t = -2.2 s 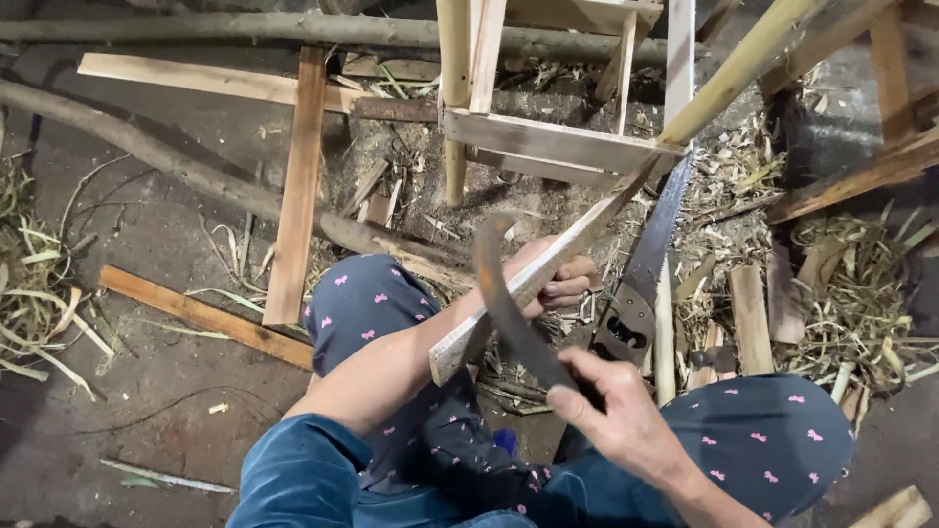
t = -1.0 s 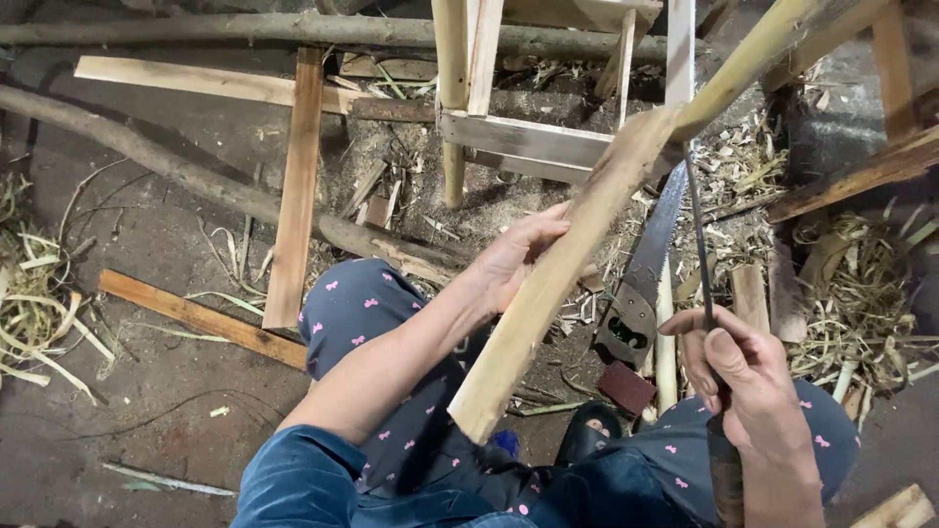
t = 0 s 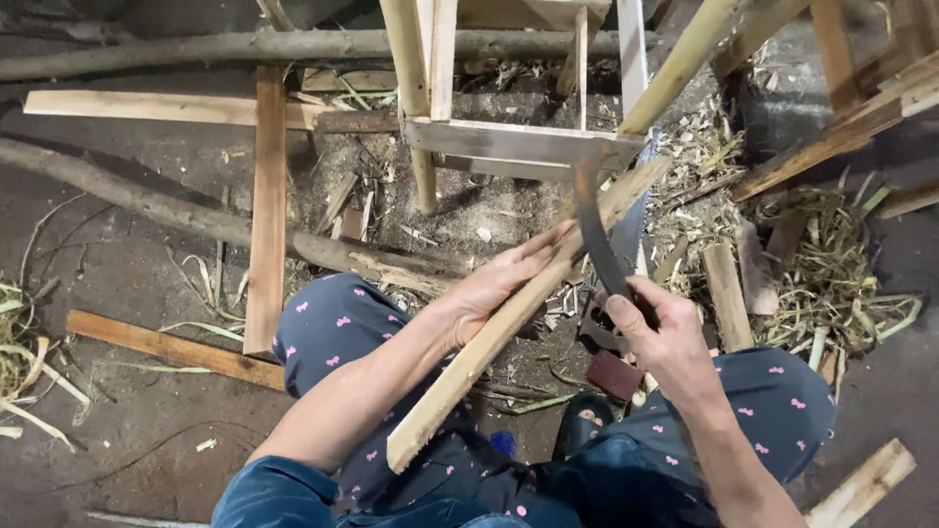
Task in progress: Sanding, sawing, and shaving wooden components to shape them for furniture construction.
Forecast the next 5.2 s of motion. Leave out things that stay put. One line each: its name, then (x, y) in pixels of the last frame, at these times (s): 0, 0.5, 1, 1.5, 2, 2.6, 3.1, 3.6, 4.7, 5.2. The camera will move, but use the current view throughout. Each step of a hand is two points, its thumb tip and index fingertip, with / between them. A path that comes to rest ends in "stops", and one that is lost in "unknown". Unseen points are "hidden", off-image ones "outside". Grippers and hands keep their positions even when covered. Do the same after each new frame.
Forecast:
short pale wooden slat: (525, 305) (524, 292) (520, 289) (512, 293) (510, 293) (505, 299) (507, 302) (507, 335) (529, 334) (496, 328)
curved billhook knife: (616, 282) (586, 302) (543, 335) (539, 328) (638, 289) (559, 305) (586, 299) (698, 273) (656, 261) (722, 277)
left hand: (554, 250)/(570, 220) (544, 233)/(560, 211) (532, 234)/(551, 217) (548, 226)/(551, 205) (544, 236)/(561, 236) (531, 253)/(537, 288) (542, 249)/(561, 249) (546, 277)/(558, 238) (562, 288)/(573, 229) (532, 288)/(554, 251)
right hand: (615, 294)/(606, 302) (596, 330)/(582, 328) (557, 377)/(551, 377) (548, 365)/(548, 351) (647, 300)/(617, 278) (551, 340)/(560, 328) (577, 318)/(580, 319) (694, 277)/(700, 215) (658, 270)/(674, 223) (718, 272)/(710, 254)

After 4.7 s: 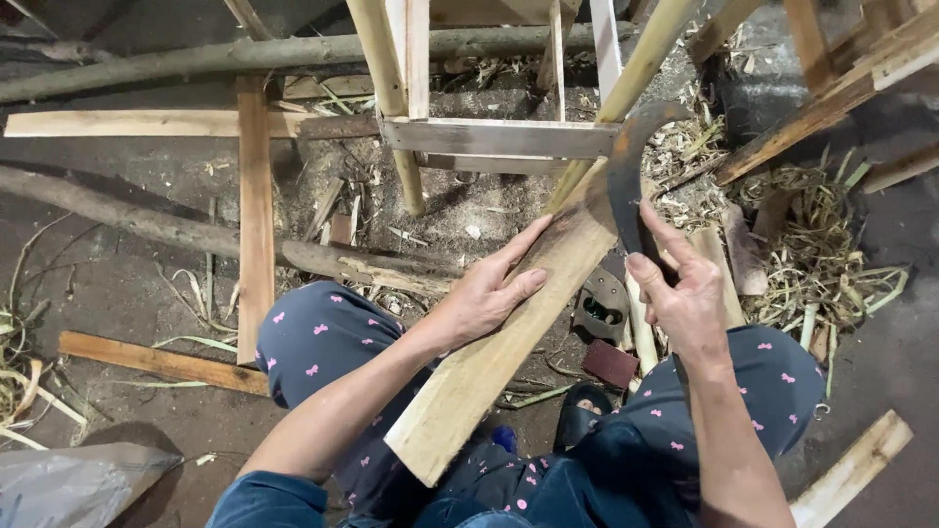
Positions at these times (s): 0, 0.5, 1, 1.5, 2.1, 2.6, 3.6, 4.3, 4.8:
short pale wooden slat: (514, 326) (482, 322) (488, 330) (493, 329) (481, 339) (484, 340) (466, 328) (470, 335) (464, 341)
curved billhook knife: (634, 246) (700, 259) (621, 280) (618, 275) (645, 255) (659, 269) (617, 276) (620, 278) (631, 278)
left hand: (543, 278)/(550, 221) (514, 281)/(535, 244) (522, 284)/(540, 243) (526, 287)/(543, 235) (522, 290)/(541, 245) (521, 296)/(541, 259) (502, 291)/(538, 294) (528, 283)/(568, 276) (514, 295)/(544, 275)
right hand: (636, 255)/(649, 209) (694, 254)/(687, 237) (601, 301)/(647, 195) (600, 283)/(643, 192) (635, 271)/(649, 216) (648, 269)/(658, 220) (605, 289)/(639, 218) (606, 281)/(630, 220) (622, 282)/(637, 223)

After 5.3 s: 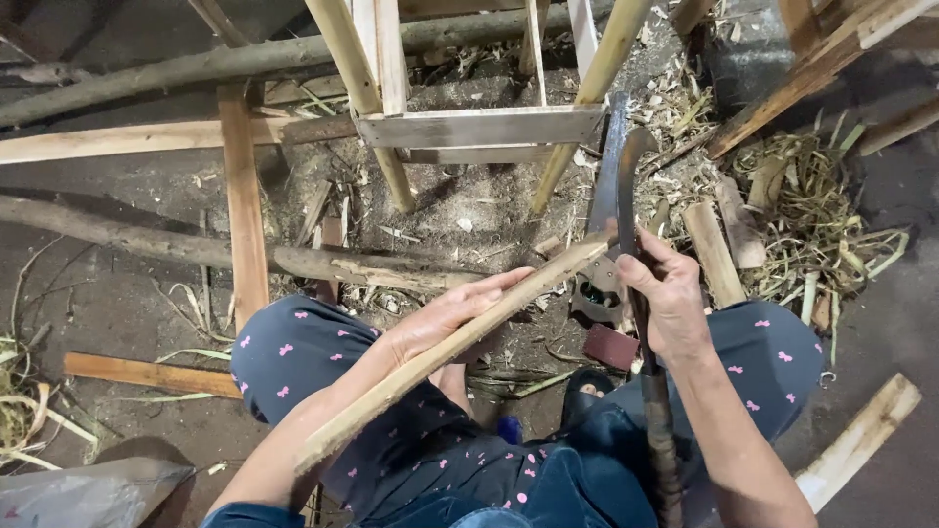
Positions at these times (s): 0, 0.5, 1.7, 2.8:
short pale wooden slat: (455, 345) (455, 349) (450, 309) (442, 343)
curved billhook knife: (631, 267) (627, 272) (798, 310) (707, 473)
left hand: (497, 303)/(527, 278) (499, 304)/(528, 275) (482, 272)/(501, 220) (477, 277)/(478, 245)
right hand: (620, 260)/(622, 222) (617, 261)/(618, 219) (818, 295)/(780, 223) (718, 397)/(734, 399)

